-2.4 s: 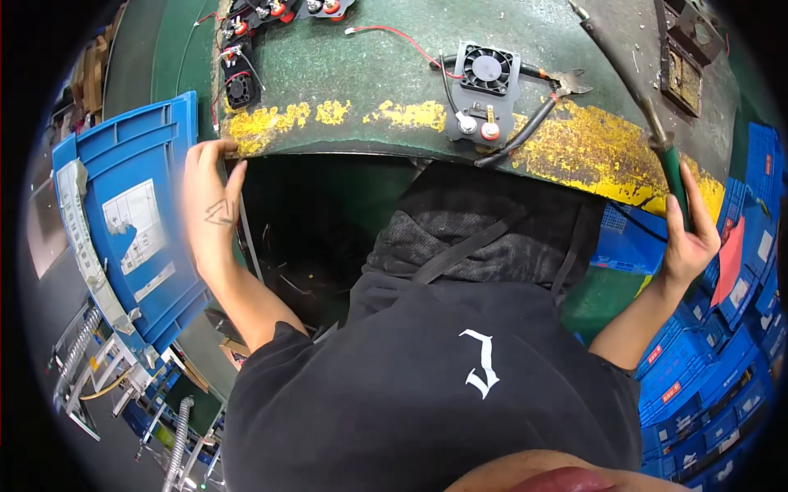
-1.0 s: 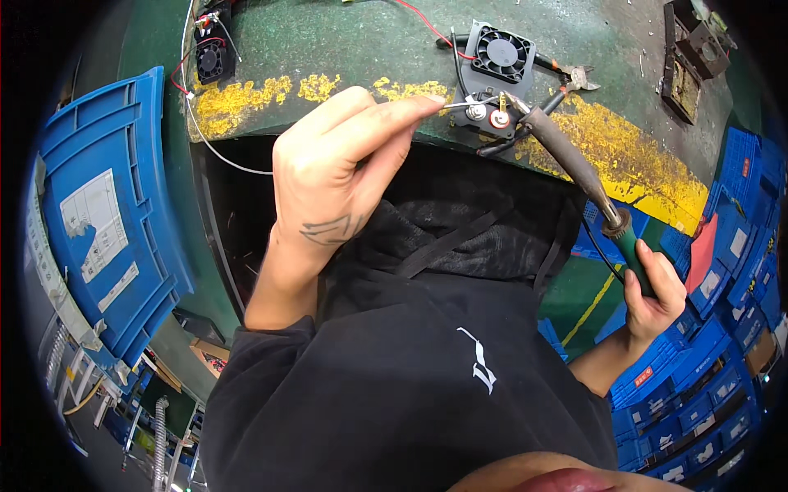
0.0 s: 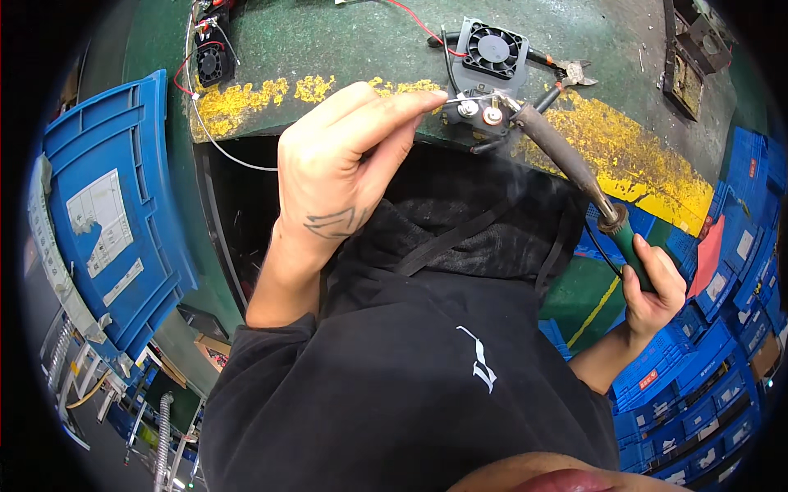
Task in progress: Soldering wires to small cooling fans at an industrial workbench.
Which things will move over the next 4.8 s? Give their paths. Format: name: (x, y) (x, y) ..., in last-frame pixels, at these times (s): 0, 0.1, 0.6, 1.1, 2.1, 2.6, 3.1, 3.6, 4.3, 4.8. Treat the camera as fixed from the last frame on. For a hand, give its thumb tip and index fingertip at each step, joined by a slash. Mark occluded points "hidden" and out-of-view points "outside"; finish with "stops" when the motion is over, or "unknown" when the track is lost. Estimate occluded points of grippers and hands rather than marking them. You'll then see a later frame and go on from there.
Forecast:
left hand: (405, 124)/(436, 97) (406, 125)/(435, 95) (412, 126)/(419, 106) (417, 124)/(422, 105) unknown

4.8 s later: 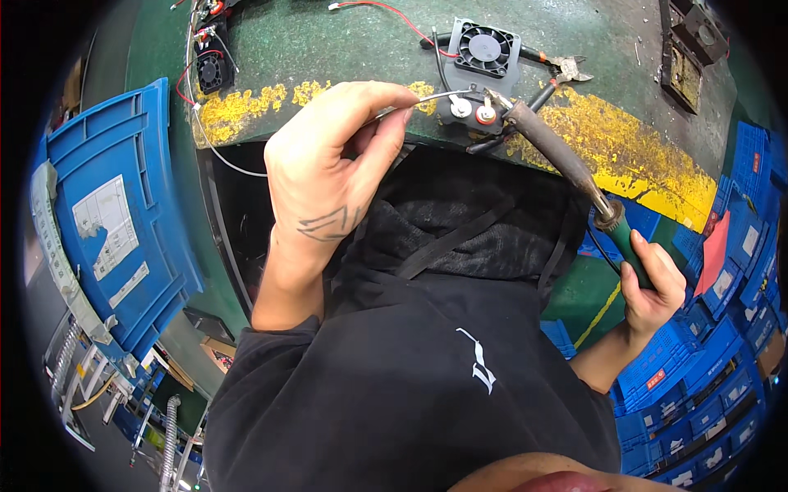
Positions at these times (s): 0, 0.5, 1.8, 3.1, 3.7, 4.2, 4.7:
soldering iron with green handle: (587, 184) (586, 184) (593, 177) (611, 172) (613, 173) (611, 173) (617, 170)
left hand: (401, 116)/(403, 102) (401, 114)/(403, 100) (403, 112)/(407, 96) (413, 111)/(417, 94) (421, 108)/(423, 94) (420, 109)/(424, 93) (390, 97)/(393, 72)
right hand: (623, 262)/(636, 227) (621, 262)/(634, 230) (632, 266)/(648, 229) (666, 265)/(674, 219) (667, 265)/(675, 220) (665, 263)/(673, 219) (667, 265)/(680, 222)

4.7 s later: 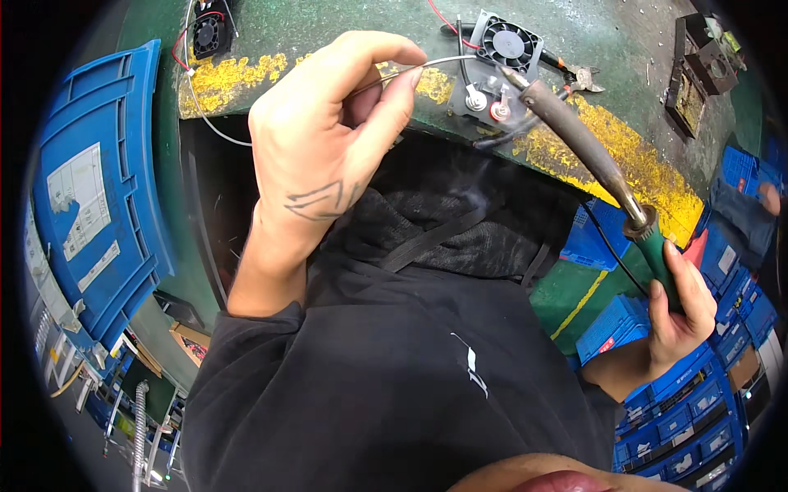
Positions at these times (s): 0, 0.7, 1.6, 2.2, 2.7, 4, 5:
soldering iron with green handle: (613, 181) (668, 89) (671, 83) (663, 84) (664, 89) (663, 90) (667, 67)
silver solder wire: (217, 130) (254, 134) (254, 133) outside (157, 97) (161, 117) (207, 140)
black cooling fan plate with terminals: (500, 66) (500, 66) (479, 60) outside outside stops
left hand: (402, 79)/(411, 53) (465, 140)/(443, 128) (464, 117)/(422, 55) (353, 46)/(282, 21) (271, 29)/(212, 37) (288, 34)/(213, 27) unknown
right hand: (653, 276)/(671, 237) (665, 184)/(686, 161) (665, 168)/(686, 146) (657, 166)/(676, 145) (660, 168)/(681, 146) (660, 167)/(679, 145) (665, 147)/(682, 124)

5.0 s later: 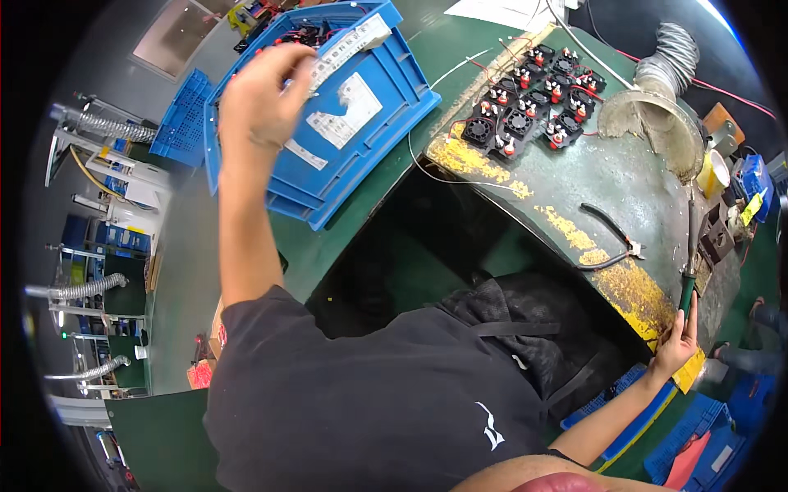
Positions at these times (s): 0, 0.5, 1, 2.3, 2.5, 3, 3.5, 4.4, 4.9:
soldering iron with green handle: (691, 252) (690, 250) (690, 249) (686, 267) (684, 266) (684, 268) stops
black cooling fan plate with terminals: hidden hidden (235, 79) (600, 236) (598, 240) (601, 252) (605, 250) (609, 249) (603, 261)
left hand: (316, 66)/(312, 56) (287, 78)/(265, 98) (227, 56)/(219, 61) (581, 239)/(584, 218) (579, 234)/(579, 220) (578, 257)/(587, 227) (591, 252)/(599, 214) (580, 274)/(603, 257) (565, 296)/(591, 288)

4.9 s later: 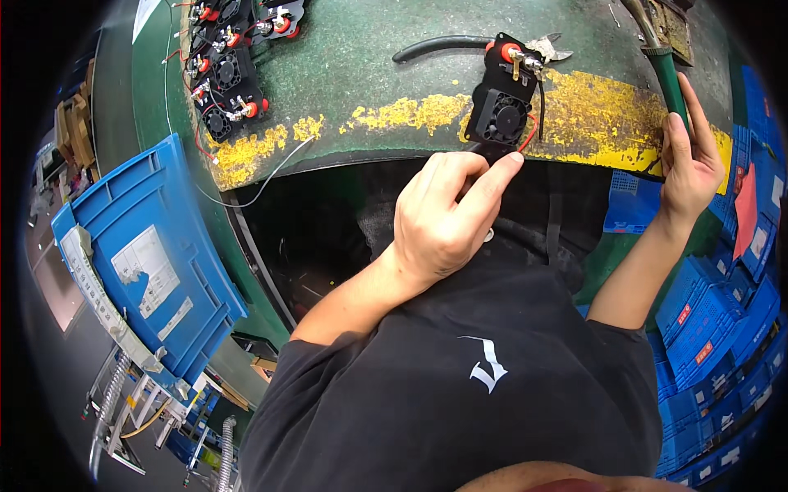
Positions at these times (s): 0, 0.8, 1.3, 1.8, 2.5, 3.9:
soldering iron with green handle: (649, 34) (649, 35) (652, 40) (652, 41) (654, 40) (677, 156)
left hand: (486, 182)/(512, 157) (452, 172)/(457, 155) (485, 194)/(514, 164) (484, 196)/(521, 168) (462, 177)/(496, 156) (384, 126)/(380, 90)
right hand: (668, 114)/(679, 83) (669, 114)/(680, 84) (668, 114)/(678, 82) (669, 111)/(681, 81) (670, 112)/(682, 82) (681, 242)/(704, 214)

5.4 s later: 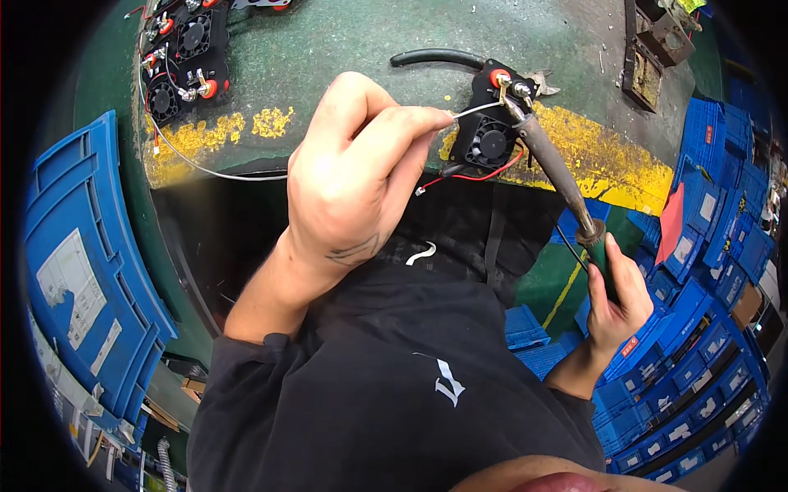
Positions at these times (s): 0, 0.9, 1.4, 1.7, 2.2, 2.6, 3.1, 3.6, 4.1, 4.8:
silver solder wire: (234, 177) (236, 177) (239, 172) (239, 173) (245, 170) (245, 171) (245, 173) (241, 174) (235, 178) (246, 192)
left hand: (419, 130)/(447, 112) (424, 134)/(441, 117) (430, 127)/(445, 111) (432, 128)/(447, 112) (432, 128)/(448, 114) (432, 129)/(452, 114) (430, 131)/(447, 113) (412, 120)/(426, 106) (401, 120)/(421, 102) (428, 133)/(446, 117)

